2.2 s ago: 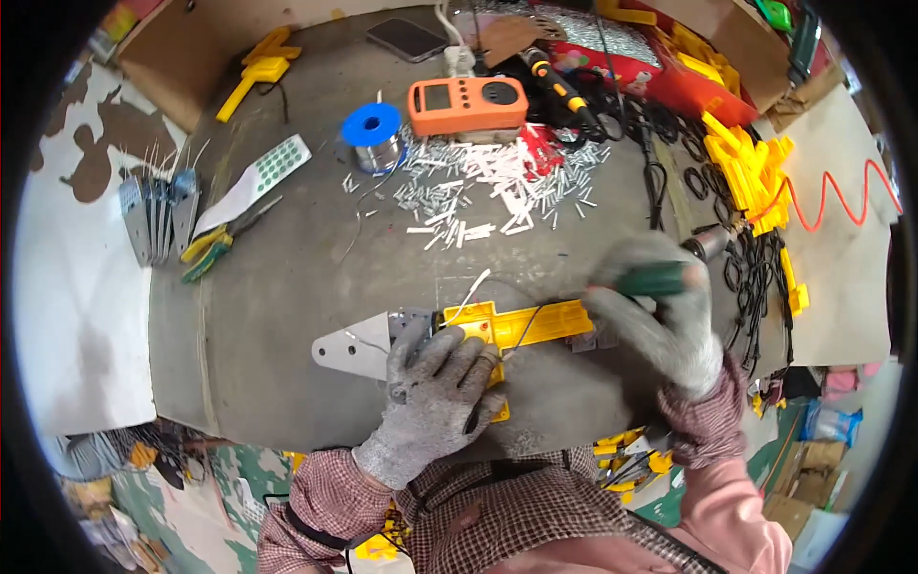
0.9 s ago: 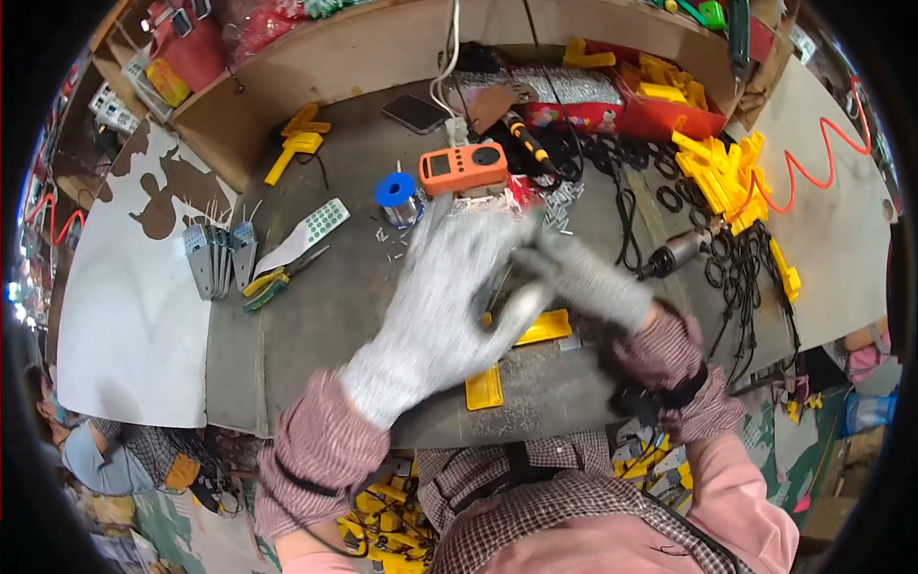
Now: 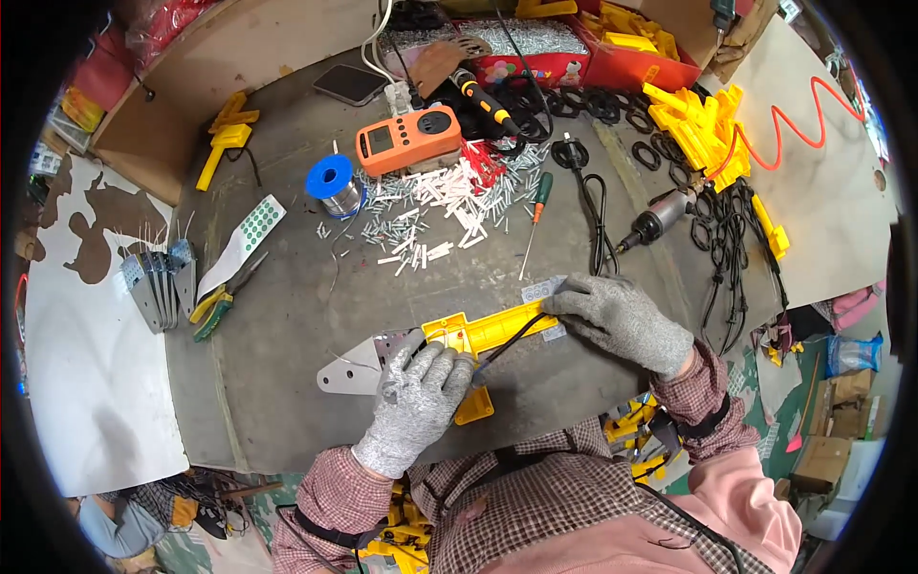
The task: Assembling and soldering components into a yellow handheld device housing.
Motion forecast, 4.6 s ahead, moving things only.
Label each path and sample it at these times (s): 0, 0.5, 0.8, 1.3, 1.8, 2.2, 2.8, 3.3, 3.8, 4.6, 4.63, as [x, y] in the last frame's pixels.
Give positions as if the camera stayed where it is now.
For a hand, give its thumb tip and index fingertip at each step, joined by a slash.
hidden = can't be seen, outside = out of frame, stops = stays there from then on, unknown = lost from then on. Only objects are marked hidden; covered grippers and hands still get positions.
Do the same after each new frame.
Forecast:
yellow welding tool body with metal plate: [445, 342] [443, 330] [441, 349] [447, 339] [449, 342] [450, 338] [424, 353] [423, 362] stops
yellow plastic housing cover: hidden hidden hidden [677, 116] [763, 121] [615, 315] [460, 349] [461, 359] [461, 359] [463, 352] [462, 351]
left hand: [457, 385]/[464, 359] [466, 385]/[466, 355] [496, 416]/[474, 373] [514, 418]/[478, 368] [513, 412]/[481, 368] [512, 411]/[484, 369] [480, 426]/[473, 377] [377, 239]/[365, 213] [366, 224]/[362, 217] [461, 440]/[484, 426] [457, 440]/[480, 427]
right hand: [572, 326]/[552, 306] [482, 344]/[453, 327] [661, 107]/[668, 96] [695, 121]/[682, 100] [733, 113]/[735, 106] [552, 283]/[554, 261] [499, 289]/[500, 270] [399, 225]/[392, 217] [405, 212]/[413, 202] [502, 419]/[504, 392] [503, 415]/[508, 388]

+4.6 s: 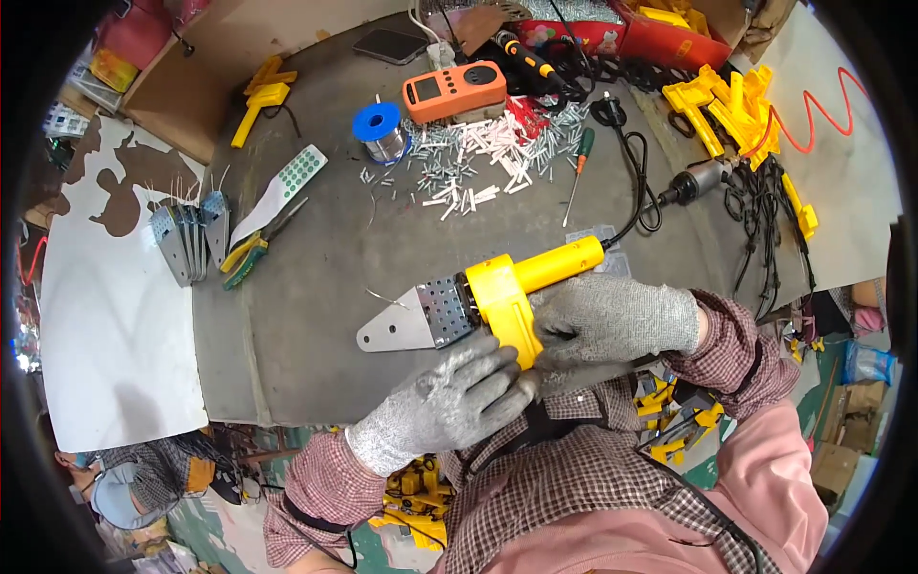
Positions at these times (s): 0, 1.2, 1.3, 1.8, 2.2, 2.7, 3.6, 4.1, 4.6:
yellow welding tool body with metal plate: [470, 301] [501, 311] [501, 312] [510, 335] [473, 304] [478, 301] [510, 319] [507, 307] [480, 296]
yellow plastic housing cover: [506, 294] [514, 320] [514, 322] [523, 349] [507, 307] [511, 303] [514, 337] [518, 337] [519, 353]
silver pneumatic screwdriver: [696, 181] [696, 181] [696, 181] [696, 181] [696, 181] [696, 181] [700, 180] [725, 182] [665, 181]
left hand: [496, 390]/[521, 376] [541, 225]/[549, 209] [565, 244]/[575, 226] [566, 276]/[593, 231] [403, 224]/[406, 212] [483, 267]/[494, 242] [562, 300]/[568, 229] [573, 282]/[564, 232] [575, 282]/[567, 238]
right hand: [546, 362]/[550, 337] [593, 283]/[597, 266] [589, 285]/[594, 268] [586, 285]/[584, 266] [582, 281]/[577, 260] [583, 283]/[576, 260] [650, 185]/[666, 178] [734, 184]/[719, 159] [700, 171]/[650, 111]

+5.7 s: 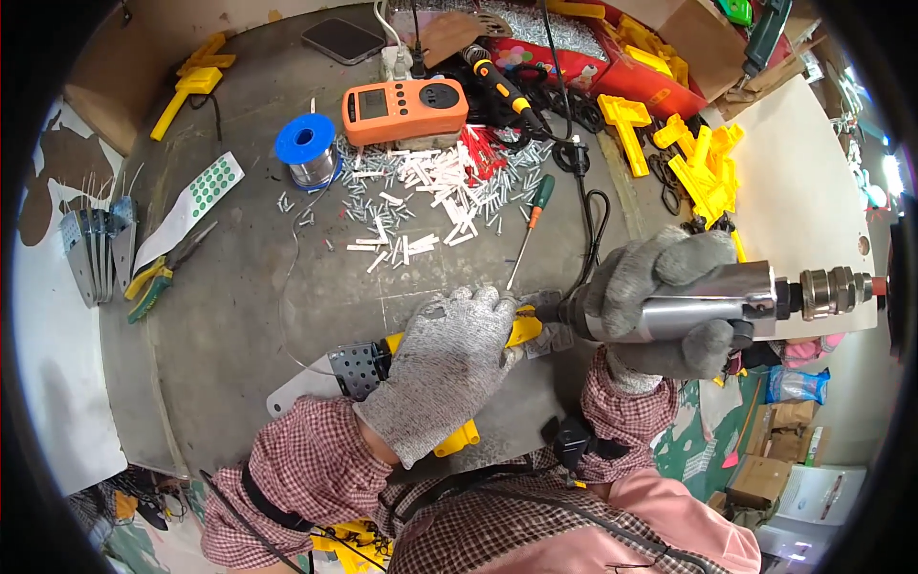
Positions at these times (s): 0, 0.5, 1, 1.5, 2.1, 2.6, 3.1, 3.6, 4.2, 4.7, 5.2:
yellow welding tool body with metal plate: [404, 359] [401, 364] [433, 317] [441, 311] [430, 349] [459, 375] [458, 391] [332, 366] [417, 375] [399, 370] [408, 376]
yellow plastic housing cover: [456, 428] [457, 433] [477, 397] [478, 400] [463, 412] [465, 394] [461, 405] [342, 380] [445, 412] hidden hidden
silver pneumatic screwdriver: [688, 304] [668, 319] outside outside [576, 548] [568, 397] [470, 402] [661, 284] [763, 298] stops
left hand: [514, 353]/[511, 301] [514, 357]/[508, 305] [505, 336]/[502, 315] [522, 340]/[515, 315] [517, 325]/[489, 258] [452, 406]/[431, 329] [445, 410]/[443, 339] [308, 370]/[284, 346] [480, 385]/[461, 333] [398, 436]/[410, 447] [494, 224]/[467, 209]
right hand: [716, 331]/[674, 249] [685, 391]/[649, 291] [603, 545]/[551, 464] outside/[459, 555] outside [645, 535]/[674, 401] [455, 442]/[420, 332] [656, 238]/[648, 239] [599, 168]/[596, 143] [536, 219]/[542, 206] [555, 225]/[562, 212]

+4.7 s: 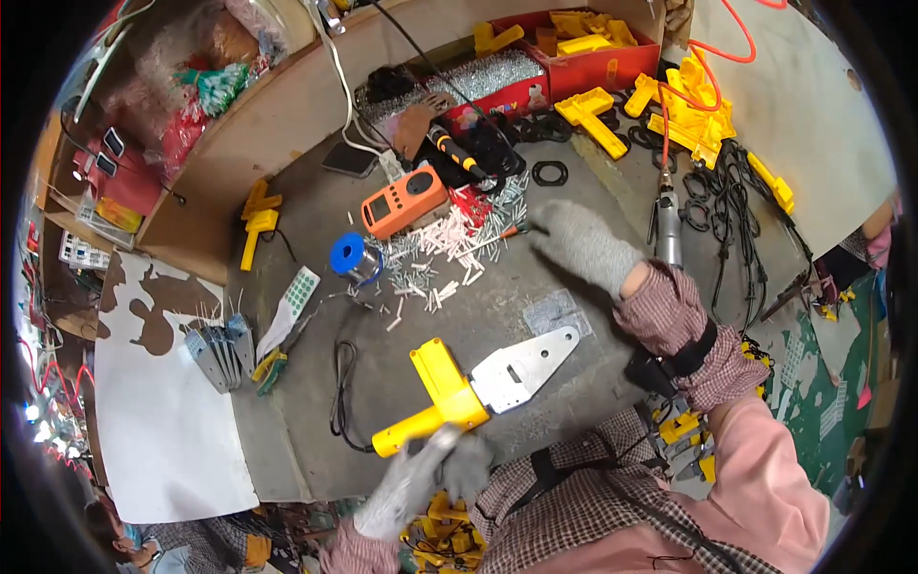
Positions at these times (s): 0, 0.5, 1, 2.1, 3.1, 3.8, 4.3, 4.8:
yellow welding tool body with metal plate: [466, 393] [471, 395] [463, 400] [463, 404] [466, 398] [486, 378] stops
silver pneumatic screwdriver: [667, 230] [667, 230] [667, 230] [667, 230] [667, 230] [665, 253] [560, 287] [547, 285]
left hand: [447, 432]/[470, 446] [502, 260]/[482, 256] [490, 282]/[502, 269] [471, 366]/[479, 364] [487, 422]/[477, 372] [494, 390]/[476, 360] stops
right hand: [532, 242]/[537, 229] [549, 241]/[553, 227] [528, 398]/[511, 385] [518, 408]/[497, 398] [498, 403]/[493, 389] [667, 240]/[690, 197] [623, 247]/[588, 233] [591, 269]/[578, 262]

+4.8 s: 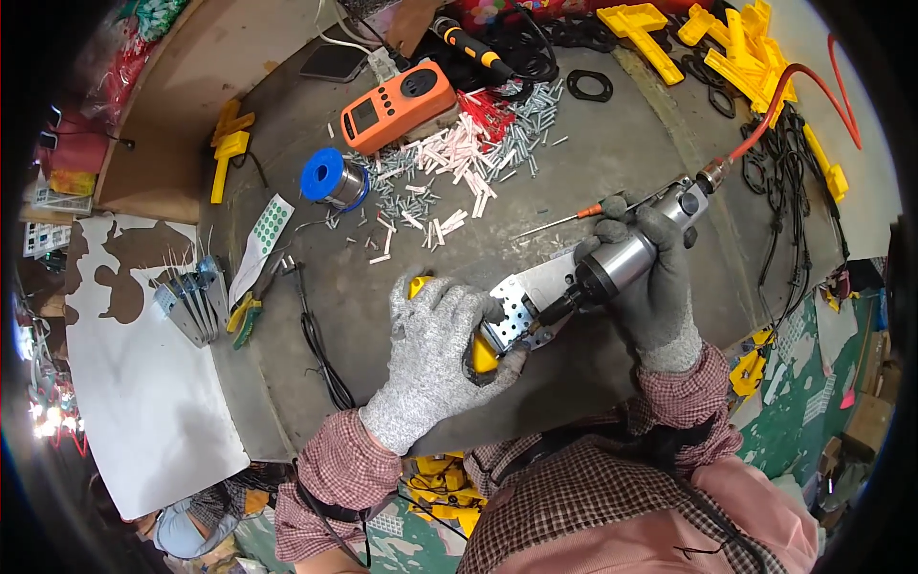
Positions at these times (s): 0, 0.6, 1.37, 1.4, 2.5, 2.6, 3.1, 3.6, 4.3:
yellow welding tool body with metal plate: [493, 333] [497, 333] [494, 335] [493, 335] [491, 339] [489, 335] [493, 346] [486, 373] [492, 377]
silver pneumatic screwdriver: [631, 251] [630, 250] [629, 242] [632, 237] [608, 222] [607, 222] [601, 224] [664, 263] [621, 267]
left hand: [512, 354]/[491, 309] [522, 360]/[492, 313] [523, 348]/[490, 313] [520, 343]/[490, 313] [486, 335]/[486, 283] [491, 339]/[485, 264] [520, 359]/[491, 265] [447, 424]/[414, 407] [456, 426]/[421, 397]
right hand: [647, 213]/[628, 199] [641, 211]/[612, 203] [640, 207]/[617, 179] [641, 199]/[621, 173] [623, 180]/[589, 162] [631, 180]/[589, 164] [611, 195]/[583, 156] [708, 235]/[678, 190] [631, 237]/[608, 217]

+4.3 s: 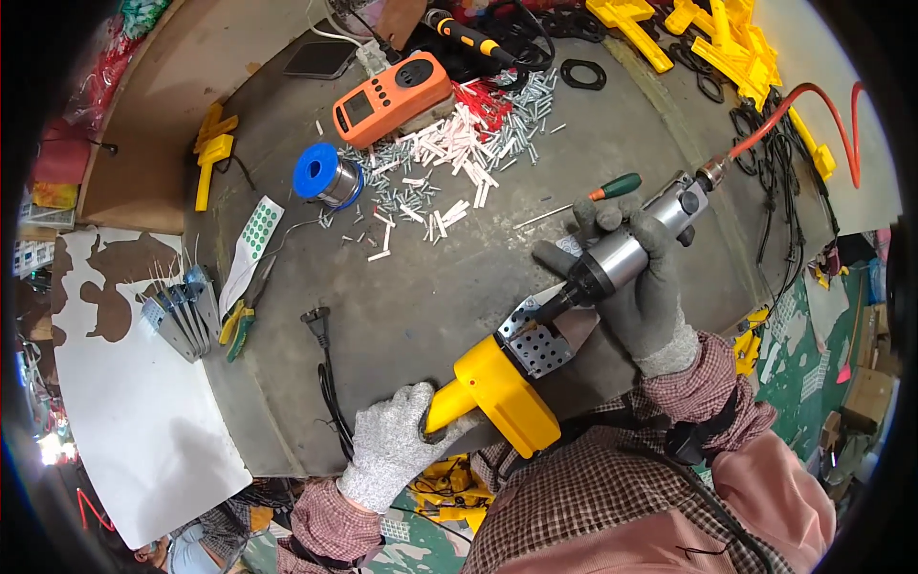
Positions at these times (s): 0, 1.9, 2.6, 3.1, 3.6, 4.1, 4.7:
yellow welding tool body with metal plate: [502, 370] [517, 353] [346, 389] stops
yellow plastic housing cover: [498, 390] [522, 370] hidden hidden hidden hidden hidden
silver pneumatic screwdriver: [631, 248] [731, 183] stops
black power cord with plug: [330, 395] [319, 438] [498, 126] [481, 134] [489, 127] [428, 151] [428, 151]
white sheet of green stickers: [252, 250] [252, 250] [249, 257] [185, 247] [231, 272] [237, 335] [262, 288]
left hand: [468, 424]/[430, 396] [422, 390]/[467, 361] [252, 262]/[232, 245] [194, 252]/[178, 237] [244, 276]/[205, 234] [260, 316]/[178, 298] [252, 284]/[194, 273]
right hand: [637, 219]/[612, 201] [334, 311]/[327, 308] [424, 56]/[417, 49] [406, 62]/[400, 51] [418, 58]/[424, 55] [268, 321]/[254, 292] [303, 255]/[313, 238]

